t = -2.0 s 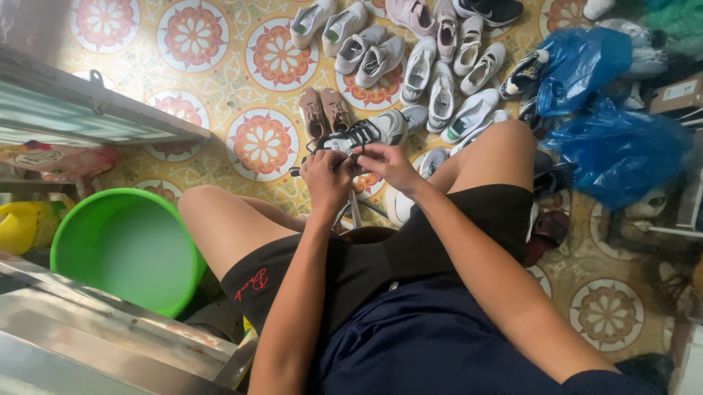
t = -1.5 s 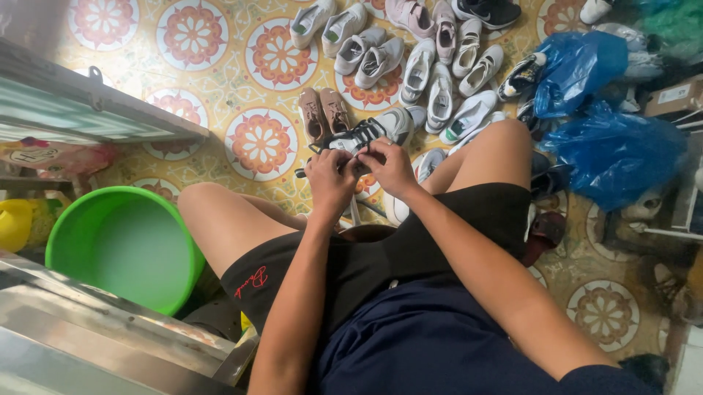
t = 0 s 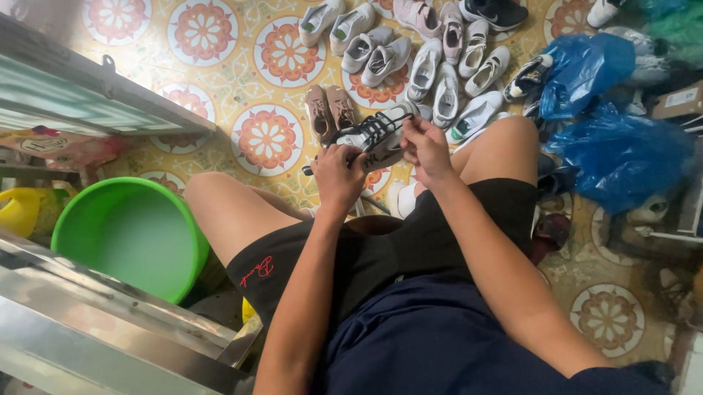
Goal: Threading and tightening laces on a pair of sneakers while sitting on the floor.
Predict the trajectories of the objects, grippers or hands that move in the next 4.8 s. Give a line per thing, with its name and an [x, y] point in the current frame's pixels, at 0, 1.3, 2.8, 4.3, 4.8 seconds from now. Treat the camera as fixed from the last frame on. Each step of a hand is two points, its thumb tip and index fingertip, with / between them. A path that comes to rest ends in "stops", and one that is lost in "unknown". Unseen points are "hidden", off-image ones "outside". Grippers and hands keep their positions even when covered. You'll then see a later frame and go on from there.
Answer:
grey and white sneaker with black laces: [369, 139] [370, 149] [370, 136] [359, 148] [369, 169]
left hand: [367, 157]/[360, 156] [364, 163]/[358, 164] [364, 158]/[360, 159] [350, 161]/[347, 161] [369, 173]/[366, 175]
right hand: [404, 119]/[404, 125] [406, 122]/[395, 130] [378, 136]/[375, 140] [405, 138]/[399, 136] [375, 155]/[380, 150]

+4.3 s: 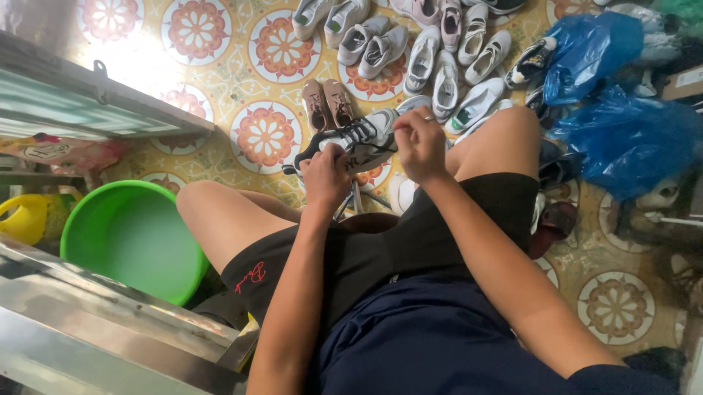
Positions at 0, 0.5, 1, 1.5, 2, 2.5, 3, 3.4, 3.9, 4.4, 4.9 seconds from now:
grey and white sneaker with black laces: [354, 144] [365, 164] [369, 173] [376, 178] [375, 174] [354, 154] [369, 161] [373, 155] [385, 159] [398, 132] [398, 146]
left hand: [345, 157]/[342, 157] [365, 168]/[362, 170] [370, 176]/[368, 174] [372, 180]/[370, 179] [372, 180]/[369, 179] [365, 168]/[364, 168] [363, 153]/[359, 150] [359, 150]/[357, 150] [371, 157]/[373, 155] [369, 136]/[375, 131] [377, 149]/[381, 144]
right hand: [399, 132]/[393, 131] [371, 150]/[376, 144] [382, 155]/[380, 150] [379, 161]/[380, 156] [380, 158]/[381, 155] [376, 157]/[376, 157] [373, 154]/[374, 153] [372, 152]/[379, 153] [384, 142]/[385, 145] [390, 136]/[398, 143] [387, 135]/[390, 145]

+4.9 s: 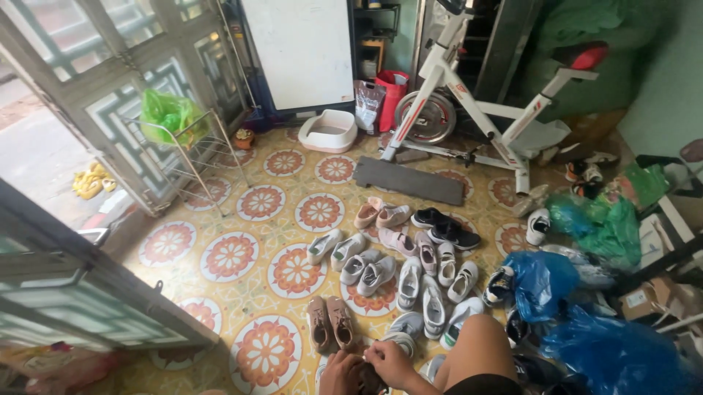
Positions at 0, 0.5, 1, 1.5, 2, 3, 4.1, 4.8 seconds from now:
grey and white sneaker with black laces: [379, 364] [376, 362] [365, 365] [376, 373] [370, 366] [368, 365] [350, 360] [360, 345]
left hand: [362, 369]/[364, 364] [364, 372]/[359, 370] [355, 370]/[353, 374] [350, 363]/[349, 367] [352, 375]/[351, 371] [353, 375]/[352, 376] [345, 370]/[346, 369] [351, 381]/[347, 365]
right hand: [368, 353]/[372, 363] [365, 353]/[367, 365] [356, 362]/[357, 372] [358, 367]/[365, 377] [363, 379]/[358, 370] [357, 367]/[357, 376] [353, 380]/[351, 383] [349, 359]/[351, 363]

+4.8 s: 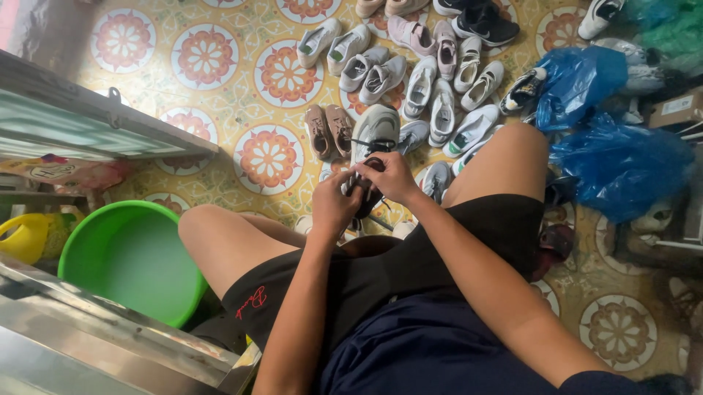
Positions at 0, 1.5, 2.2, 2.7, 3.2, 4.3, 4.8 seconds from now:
grey and white sneaker with black laces: [371, 154] [372, 187] [368, 195] [375, 190] [385, 193] [355, 172] [353, 173]
left hand: [359, 187]/[355, 172] [355, 190]/[356, 189] [358, 189]/[355, 193] [371, 197]/[366, 198] [376, 197]/[372, 198] [340, 184]/[337, 176] [343, 186]/[338, 177]
right hand: [358, 167]/[359, 171] [381, 168]/[381, 155] [363, 182]/[368, 182] [380, 152]/[385, 157] [388, 146]/[388, 153] [366, 181]/[364, 181] [367, 178]/[368, 170]

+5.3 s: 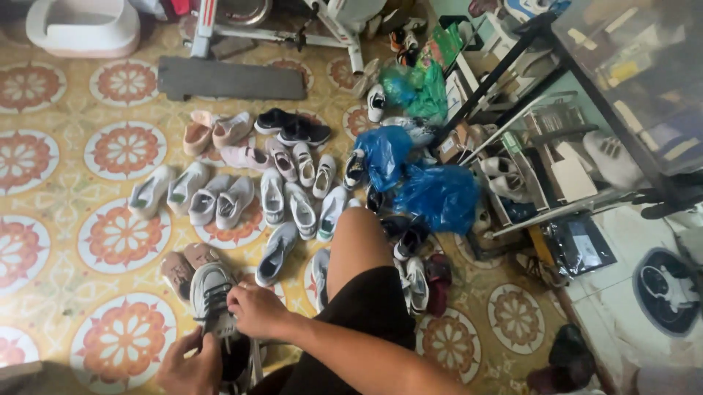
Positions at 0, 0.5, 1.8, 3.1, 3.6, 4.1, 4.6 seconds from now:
grey and white sneaker with black laces: [220, 316] [224, 310] [208, 324] [211, 332] stops
left hand: [204, 337]/[197, 330] [200, 340]/[195, 333] [188, 357]/[175, 346] [188, 361]/[180, 357] [190, 361]/[181, 362] [185, 363]/[176, 364] [184, 364]/[176, 365]
right hand: [235, 309]/[234, 307] [238, 310]/[235, 312] [240, 314]/[253, 314] [240, 319]/[257, 321] [229, 325]/[252, 332] [254, 285]/[263, 294] [226, 316]/[238, 330]

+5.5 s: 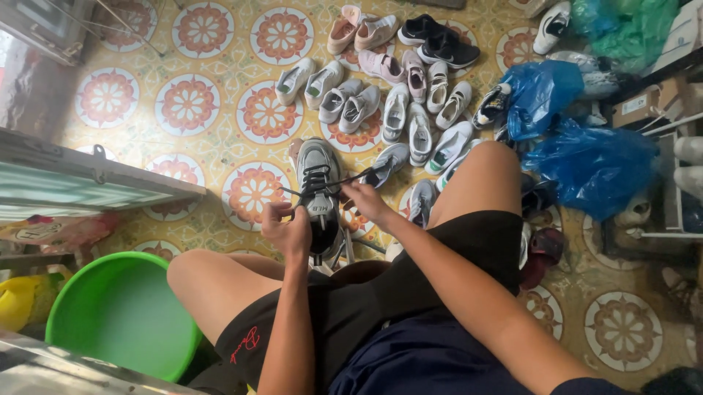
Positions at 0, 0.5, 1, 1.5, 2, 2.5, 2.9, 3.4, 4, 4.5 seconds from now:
grey and white sneaker with black laces: [319, 193] [323, 197] [307, 205] [319, 197] [340, 199] [344, 192] [348, 189] [356, 186] [353, 177] [337, 189]
left hand: [295, 211]/[289, 208] [304, 212]/[298, 207] [282, 218]/[275, 213] [302, 215]/[296, 206] [330, 215]/[328, 208] [335, 212]/[329, 201] [338, 204]/[331, 201] [340, 200]/[333, 198] [345, 197]/[337, 187] [330, 194]/[326, 190]
right hand: [346, 184]/[345, 195] [344, 187]/[351, 190] [436, 145]/[432, 150] [381, 167]/[383, 153] [340, 206]/[344, 201] [341, 200]/[345, 199] [339, 199]/[342, 200] [354, 189]/[358, 187] [352, 189]/[352, 185] [342, 190]/[344, 180]

